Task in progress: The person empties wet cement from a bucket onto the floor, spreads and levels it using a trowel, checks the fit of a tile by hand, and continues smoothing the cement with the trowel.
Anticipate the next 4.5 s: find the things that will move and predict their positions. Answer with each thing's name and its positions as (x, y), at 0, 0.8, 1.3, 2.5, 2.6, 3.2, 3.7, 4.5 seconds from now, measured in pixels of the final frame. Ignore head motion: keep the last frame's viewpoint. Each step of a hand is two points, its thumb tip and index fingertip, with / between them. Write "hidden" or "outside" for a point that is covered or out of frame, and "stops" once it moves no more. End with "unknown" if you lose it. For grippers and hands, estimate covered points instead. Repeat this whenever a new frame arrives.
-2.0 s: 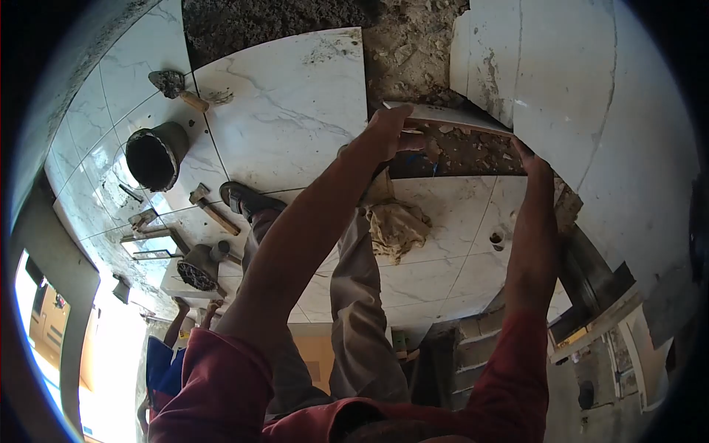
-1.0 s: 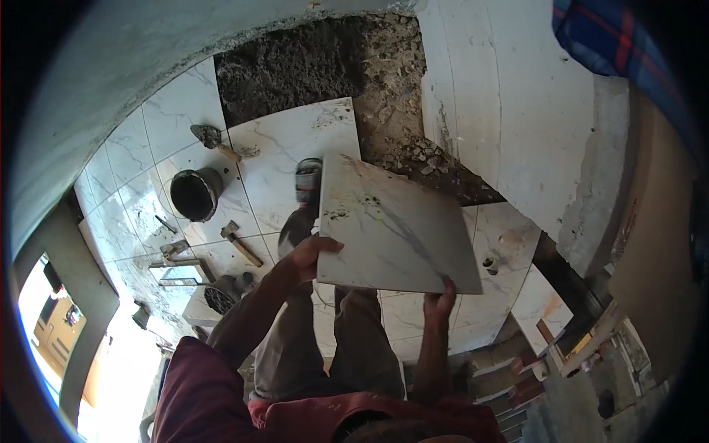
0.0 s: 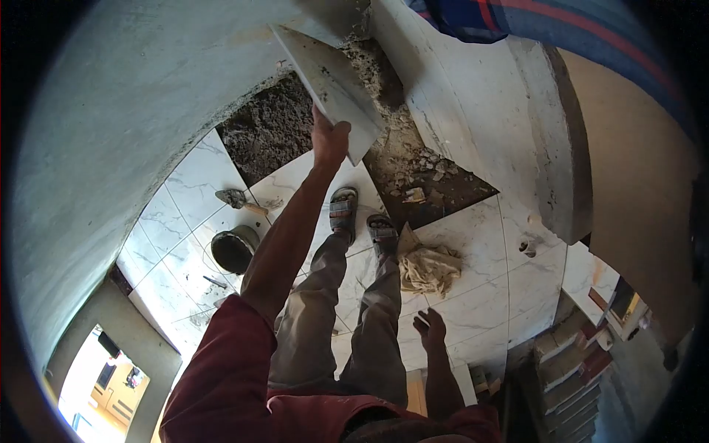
white marble-pattern tile with terracotta back: (332, 89) (382, 58) (389, 79) stops
small grey cement bucket: (282, 335) (282, 335) (282, 335) (282, 335) (282, 335) (282, 335) (280, 337) (363, 320)
left hand: (345, 125)/(325, 96) (431, 83)/(398, 61) (385, 175)/(368, 153) (355, 379)/(345, 358) (348, 378)/(338, 361) (257, 342)/(266, 338) (270, 358)/(270, 354) (364, 361)/(366, 358)
right hand: (433, 312)/(429, 308) (431, 327)/(428, 321) (429, 296)/(426, 292) (499, 291)/(501, 290) (437, 293)/(438, 293) (321, 334)/(328, 333) (311, 335)/(316, 334) (386, 308)/(387, 295)

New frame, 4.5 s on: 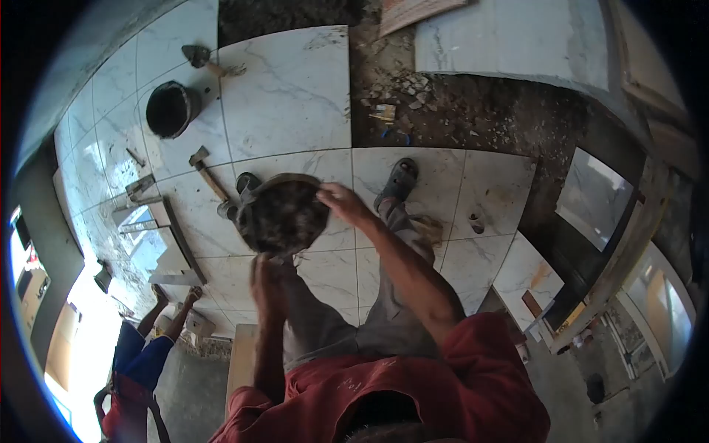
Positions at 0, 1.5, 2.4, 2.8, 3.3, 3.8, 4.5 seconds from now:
small grey cement bucket: (281, 215) (477, 122) stops
bunch of small scraps (gold packet, wrapper, dark strip, blue strap): (384, 115) (384, 115) (390, 133) (409, 118) (316, 146) (246, 131) (246, 131)
left hand: (268, 261)/(272, 258) (363, 167)/(362, 167) (344, 216)/(344, 218) (335, 222)/(335, 225) (333, 220)/(335, 224) (361, 140)/(362, 142) (335, 250)/(328, 256)
right hand: (319, 197)/(323, 188) (392, 116)/(393, 109) (399, 134)/(400, 123) (412, 119)/(418, 110) (321, 136)/(329, 137) (397, 180)/(400, 175) (470, 111)/(479, 98)

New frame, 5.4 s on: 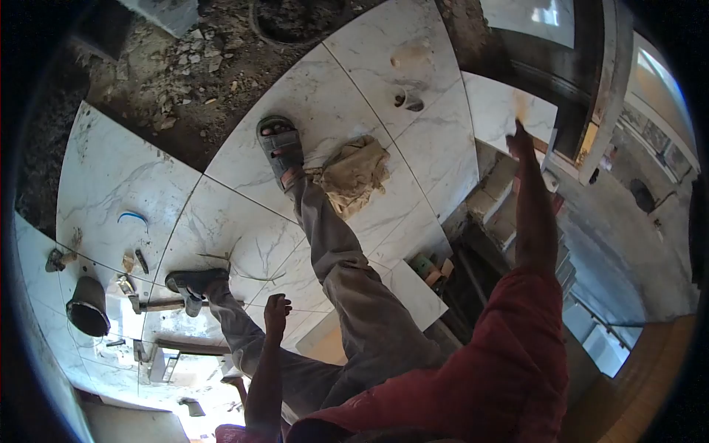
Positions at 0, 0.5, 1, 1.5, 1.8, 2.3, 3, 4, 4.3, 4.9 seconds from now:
small grey cement bucket: (295, 16) (295, 16) (295, 16) (297, 10) (239, 46) (205, 74) (278, 16) (195, 223) (178, 353) (222, 346)
left hand: (282, 298)/(285, 296) (242, 280)/(244, 280) (251, 39)/(236, 41) (277, 11)/(282, 7) (199, 84)/(204, 73) (175, 103)/(164, 115) (197, 79)/(189, 78) (172, 362)/(168, 352) (197, 397)/(194, 393) (220, 376)/(219, 374)
right hand: (506, 135)/(516, 118) (494, 180)/(495, 178) (376, 27)/(384, 21) outside (271, 55)/(275, 34) (202, 134)/(186, 121) (332, 7)/outside (220, 190)/(218, 189) (205, 260)/(209, 249) (182, 326)/(187, 305)

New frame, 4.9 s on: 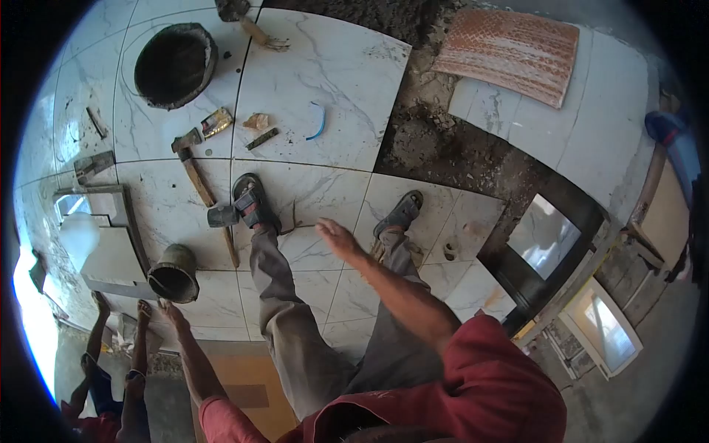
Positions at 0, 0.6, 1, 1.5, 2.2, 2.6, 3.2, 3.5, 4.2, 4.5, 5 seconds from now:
trowel with wooden handle: (243, 18) (243, 18) (243, 18) (243, 18) (243, 18) (243, 18) (236, 14) (248, 15) (421, 21) (417, 11) (412, 31)
left hand: (168, 297)/(161, 294) (389, 252)/(398, 237) (347, 318)/(333, 299) (393, 371)/(383, 360) (359, 389)/(356, 384) (352, 419)/(352, 407) (310, 210)/(308, 183) (307, 194)/(309, 164) (261, 59)/(246, 46) stops
right hand: (318, 227)/(320, 220) (390, 265)/(385, 247) (439, 298)/(436, 294) (454, 326)/(451, 311) (424, 362)/(423, 358) (425, 394)/(420, 391) (240, 44)/(247, 25) (261, 38)/(265, 23) (412, 40)/(425, 34) (423, 36)/(430, 26) (417, 55)/(424, 42)

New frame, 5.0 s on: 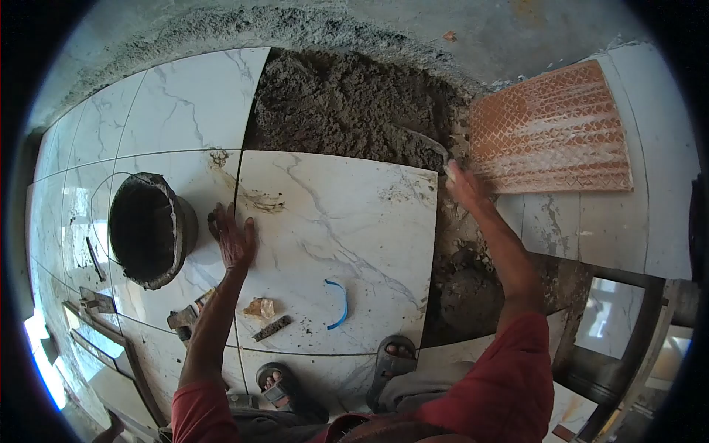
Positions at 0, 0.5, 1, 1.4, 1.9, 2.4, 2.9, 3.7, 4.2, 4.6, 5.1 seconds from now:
trowel with wooden handle: (434, 148) (423, 147) (382, 141) (350, 117) (317, 78) (360, 74) (299, 54) (410, 80) (436, 90) (435, 100) (332, 80)
right hand: (451, 182)/(454, 161) (439, 185)/(443, 163) (402, 167)/(402, 144) (374, 156)/(369, 135) (323, 89)/(332, 77) (360, 71)/(372, 74) (306, 73)/(310, 58) (421, 99)/(422, 89) (443, 114)/(449, 102) (427, 119)/(440, 112) (303, 105)/(317, 96)

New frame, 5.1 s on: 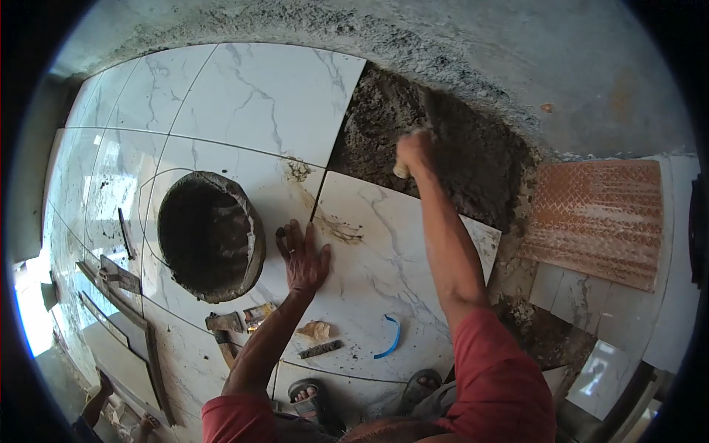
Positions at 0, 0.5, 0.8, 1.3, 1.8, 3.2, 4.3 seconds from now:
trowel with wooden handle: (425, 115) (390, 96) (397, 103) (390, 88) (443, 112) (463, 131) (400, 117)
right hand: (401, 140)/(414, 133) (394, 122)/(404, 116) (402, 125)/(408, 124) (395, 98)/(401, 107) (448, 121)/(451, 131) (470, 135)/(465, 149) (410, 144)/(421, 136)

